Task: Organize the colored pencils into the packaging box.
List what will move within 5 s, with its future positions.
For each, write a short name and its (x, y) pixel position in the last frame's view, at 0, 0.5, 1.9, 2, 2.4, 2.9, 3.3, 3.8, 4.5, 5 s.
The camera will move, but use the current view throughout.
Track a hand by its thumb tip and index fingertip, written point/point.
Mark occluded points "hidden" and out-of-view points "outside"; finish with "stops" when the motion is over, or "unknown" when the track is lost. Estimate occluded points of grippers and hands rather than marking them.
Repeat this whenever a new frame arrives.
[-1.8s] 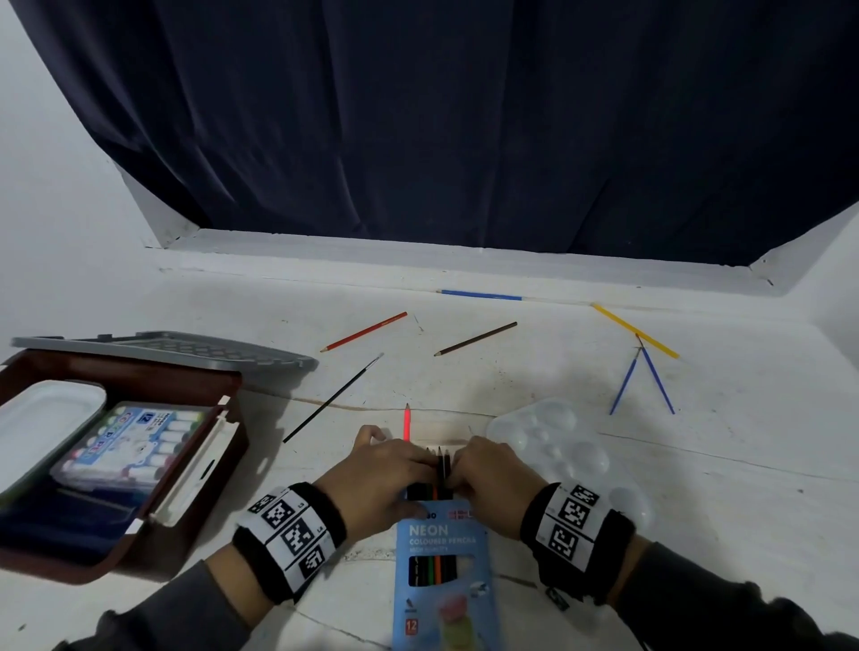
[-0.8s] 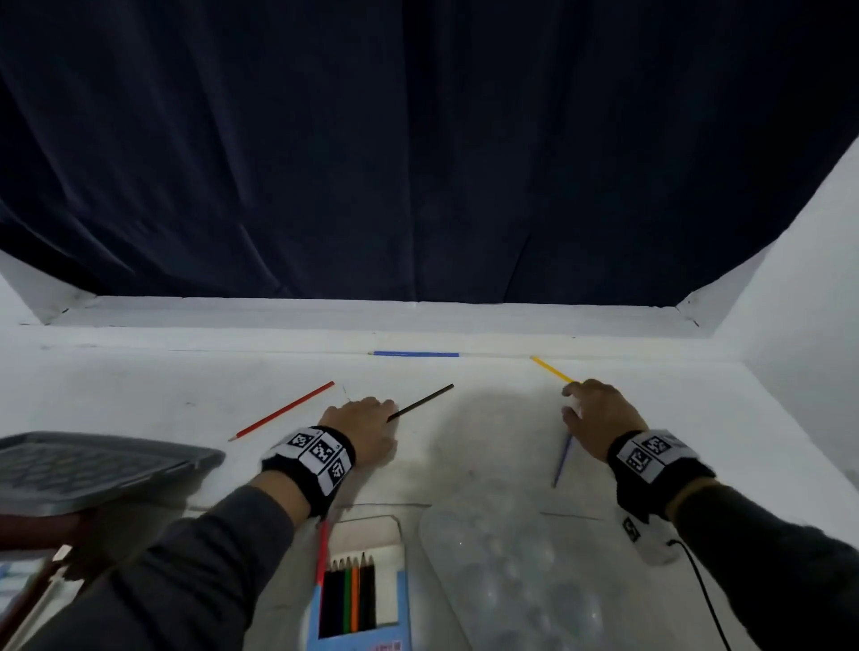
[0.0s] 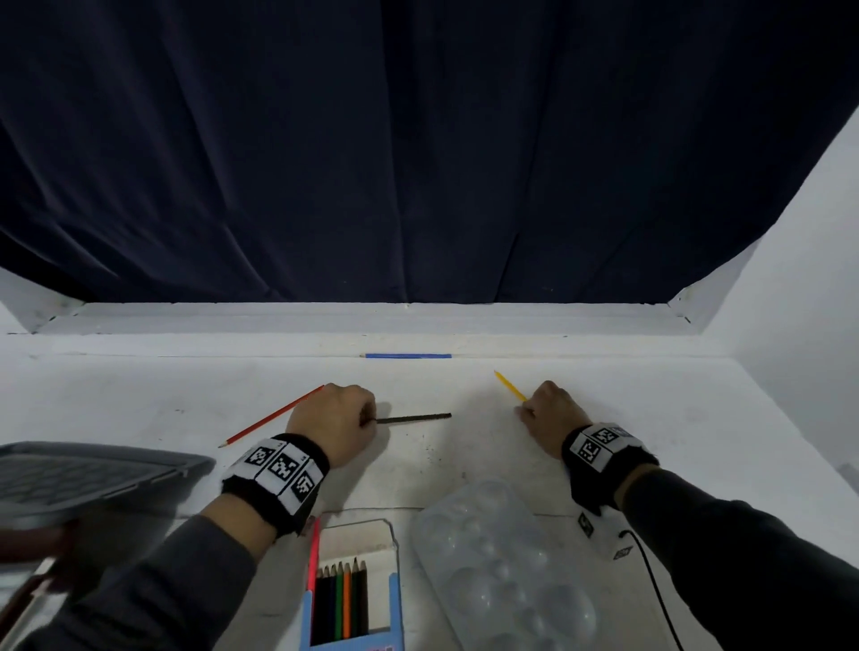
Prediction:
blue colored pencil box: (353, 624) (353, 624) outside outside outside outside (369, 644) stops
brown pencil: (400, 419) (273, 559) hidden hidden hidden hidden hidden hidden hidden hidden
yellow pencil: (518, 393) (411, 489) (388, 540) (386, 538) (387, 561) (383, 571) (386, 592) stops
red pencil: (272, 416) (272, 416) (272, 416) (272, 416) (272, 416) (272, 416) (272, 416) (303, 389) (348, 372) (343, 372)
left hand: (373, 416)/(373, 420) (264, 468)/(274, 480) (375, 613)/(359, 555) (365, 615)/(359, 552) (337, 620)/(351, 555) (337, 626)/(348, 565) (337, 522)/(337, 519) (304, 397)/(298, 391) (345, 385)/(345, 382) (364, 363)/(359, 360)
right hand: (519, 404)/(533, 421) (432, 506)/(430, 502) (376, 549)/(378, 517) (375, 557)/(372, 510) (386, 569)/(386, 564) (360, 637)/(351, 630) (381, 491)/(375, 497) (429, 371)/(427, 354) (430, 370)/(432, 357) (445, 370)/(449, 355)

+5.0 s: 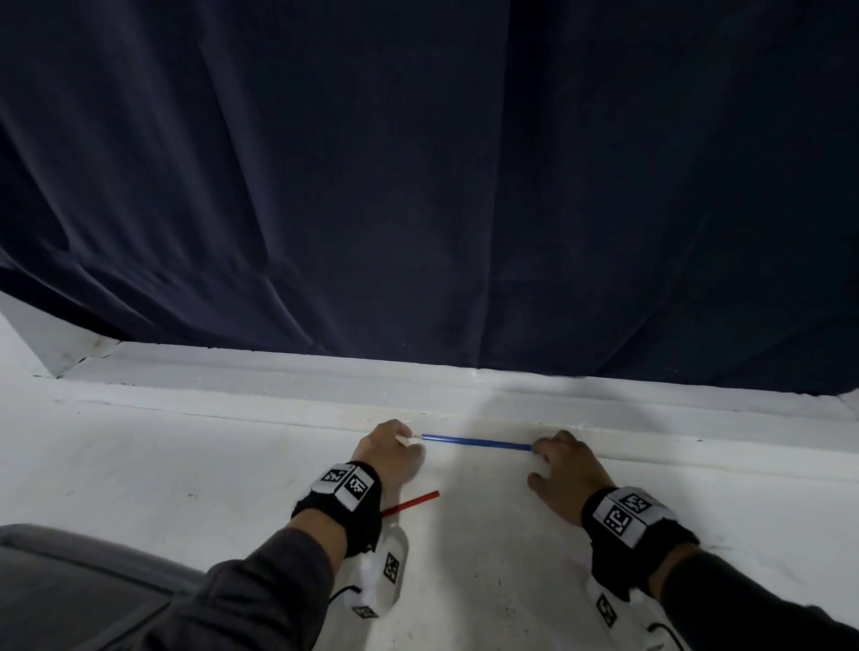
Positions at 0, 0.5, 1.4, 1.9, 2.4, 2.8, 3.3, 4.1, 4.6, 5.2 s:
red pencil: (400, 506) (400, 506) (400, 506) (400, 506) (335, 547) (372, 584) outside outside outside outside
blue pencil: (475, 442) (476, 443) (487, 439) (416, 398) (186, 650) outside outside outside outside outside
left hand: (420, 448)/(414, 442) (424, 444)/(417, 448) (463, 436)/(461, 442) (402, 388)/(394, 399) (161, 553)/(181, 585) outside outside outside outside outside
right hand: (526, 468)/(530, 444) (530, 467)/(534, 447) (530, 475)/(529, 449) (510, 485)/(505, 478) (395, 521)/(384, 509) (435, 557)/(426, 549) outside outside outside outside

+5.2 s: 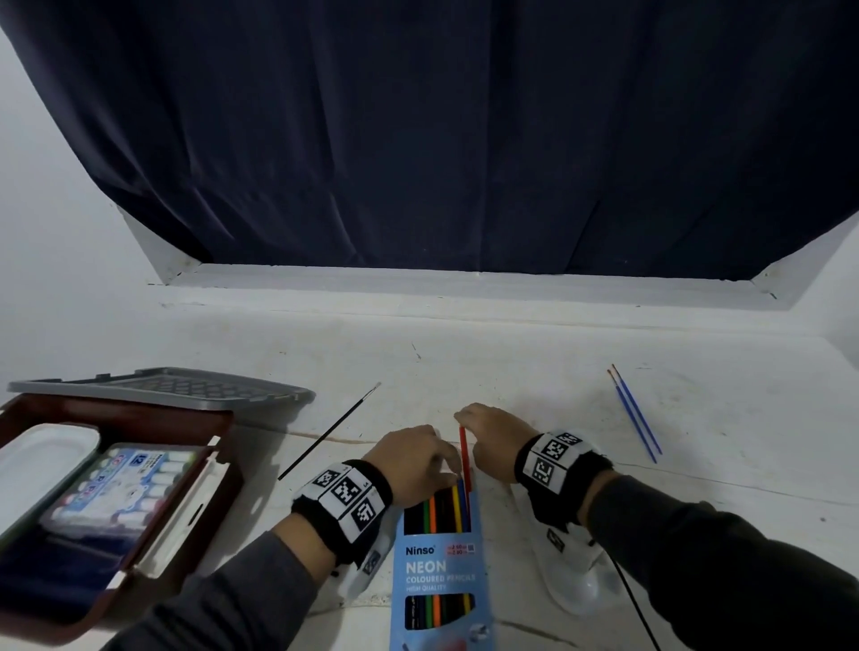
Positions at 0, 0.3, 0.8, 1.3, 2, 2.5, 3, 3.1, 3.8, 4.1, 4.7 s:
blue colored pencil box: (440, 601) (440, 601) (444, 605) (449, 609) (446, 602) (446, 541) (452, 487) (455, 493) (456, 510) (449, 498) (388, 483)
red pencil: (466, 467) (472, 489) hidden hidden hidden hidden hidden hidden hidden hidden hidden
neon pink pencil: hidden hidden (406, 472) (404, 472) (407, 499) hidden hidden hidden hidden hidden hidden
left hand: (460, 474)/(462, 468) (445, 451)/(448, 442) (427, 469)/(438, 445) (416, 510)/(419, 481) (418, 505)/(414, 487) (410, 412)/(420, 391) (410, 409)/(411, 403) (412, 422)/(415, 415) (416, 497)/(416, 451) (407, 488)/(408, 457) (308, 504)/(302, 455)
right hand: (480, 443)/(466, 428) (462, 457)/(477, 460) (460, 523)/(475, 507) (454, 530)/(468, 492) (458, 516)/(465, 460) (488, 426)/(459, 412) (502, 406)/(473, 404) (499, 409)/(486, 396) (496, 486)/(483, 447) (480, 514)/(496, 445) (429, 507)/(406, 480)

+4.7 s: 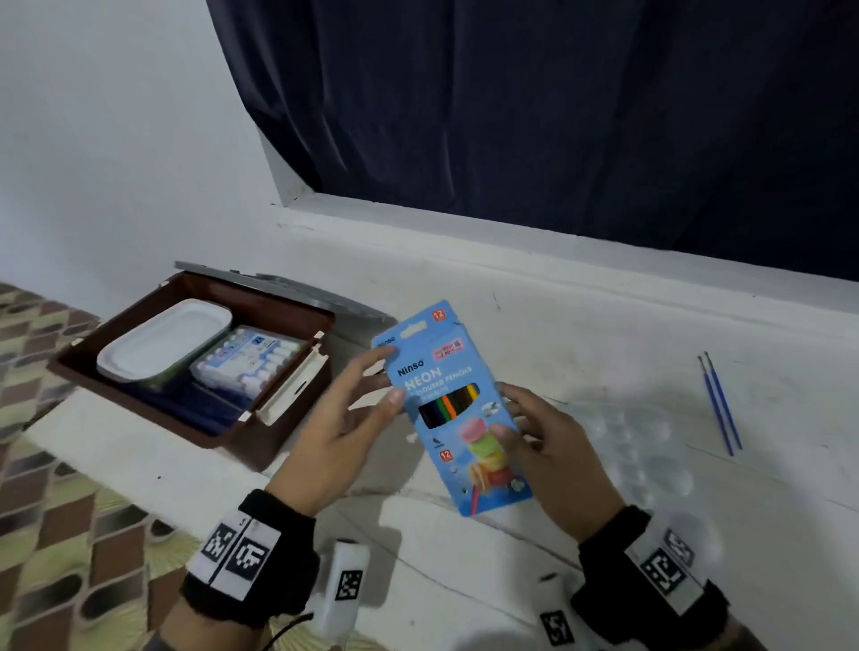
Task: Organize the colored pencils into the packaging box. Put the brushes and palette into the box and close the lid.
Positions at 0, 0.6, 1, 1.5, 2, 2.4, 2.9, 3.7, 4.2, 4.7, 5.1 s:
blue colored pencil box: (454, 409) (252, 343) (196, 379) (204, 402) (211, 408) (164, 408) stops
black paintbrush: (404, 351) (404, 351) (404, 351) (404, 351) (404, 351) (404, 351) (404, 351) (478, 337) (496, 346) (502, 366) (579, 444)
pair of blue paintbrushes: (719, 404) (719, 404) (719, 404) (719, 404) (719, 404) (719, 404) (719, 404) (696, 377) (663, 385) (658, 377) (584, 428)
left hand: (397, 391)/(396, 354) (84, 301)/(122, 273) (47, 311)/(85, 320) (103, 373)/(112, 362) (128, 373)/(124, 359) (175, 338)/(179, 336) (435, 376)/(429, 363) (481, 351)/(478, 354) (498, 343)/(495, 346) (521, 338)/(510, 345) (564, 386)/(569, 396)
right hand: (495, 424)/(480, 395) (205, 326)/(211, 307) (111, 346)/(118, 330) (141, 393)/(139, 382) (152, 392)/(151, 381) (283, 362)/(280, 360) (556, 401)/(553, 389) (694, 396)/(693, 391) (676, 390)/(671, 385) (646, 359)/(640, 359) (574, 402)/(582, 401)

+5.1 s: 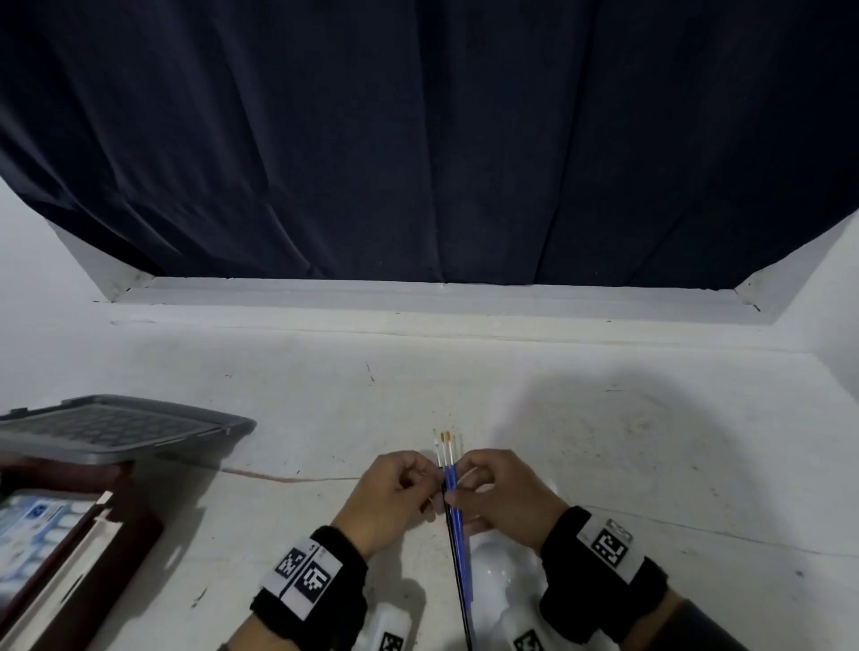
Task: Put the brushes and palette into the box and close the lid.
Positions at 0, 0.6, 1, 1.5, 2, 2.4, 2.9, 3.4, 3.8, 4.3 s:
black paintbrush: (454, 550) (452, 496) (412, 386) (357, 398) (65, 431) outside outside outside outside outside
pair of blue paintbrushes: (458, 526) (461, 481) (422, 378) (354, 429) (71, 467) outside outside outside outside outside
left hand: (434, 476)/(440, 487) (393, 438)/(410, 465) (382, 425)/(426, 428) (334, 426)/(384, 428) (41, 461)/(71, 468) outside outside outside outside outside
right hand: (445, 494)/(453, 491) (456, 450)/(462, 448) (423, 348)/(423, 339) (351, 388)/(353, 379) (50, 429)/(70, 427) outside outside outside outside (186, 589)/(166, 594)

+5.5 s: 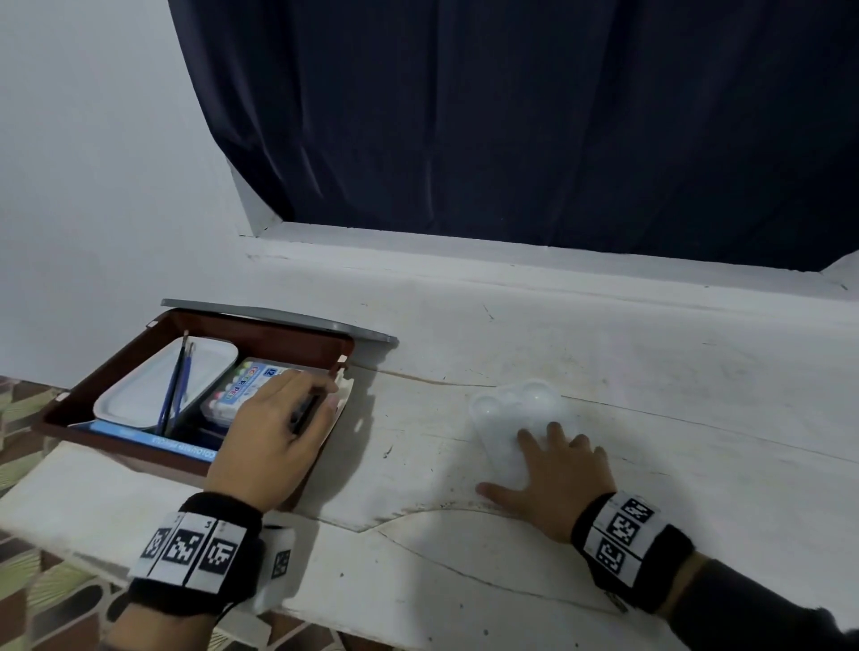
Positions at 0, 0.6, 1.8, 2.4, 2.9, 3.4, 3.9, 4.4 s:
white paint palette: (528, 432) (492, 381) (180, 258) (192, 366) (181, 376) stops
gray plastic lid: (279, 319) (279, 319) (279, 319) (279, 319) (279, 319) (312, 322) (304, 316) (326, 317)
left hand: (335, 402)/(338, 400) (334, 402)/(337, 402) (89, 338)/(114, 335) (75, 328)/(107, 331) (99, 359)/(136, 361) (109, 347)/(137, 339) (100, 319)/(143, 291) (144, 318)/(183, 318)
right hand: (482, 486)/(523, 436) (515, 381)/(499, 375) (201, 275)/(172, 248) (168, 395)/(137, 387) (137, 380)/(145, 360) (317, 341)/(324, 304) (317, 345)/(303, 330) (297, 392)/(294, 372)

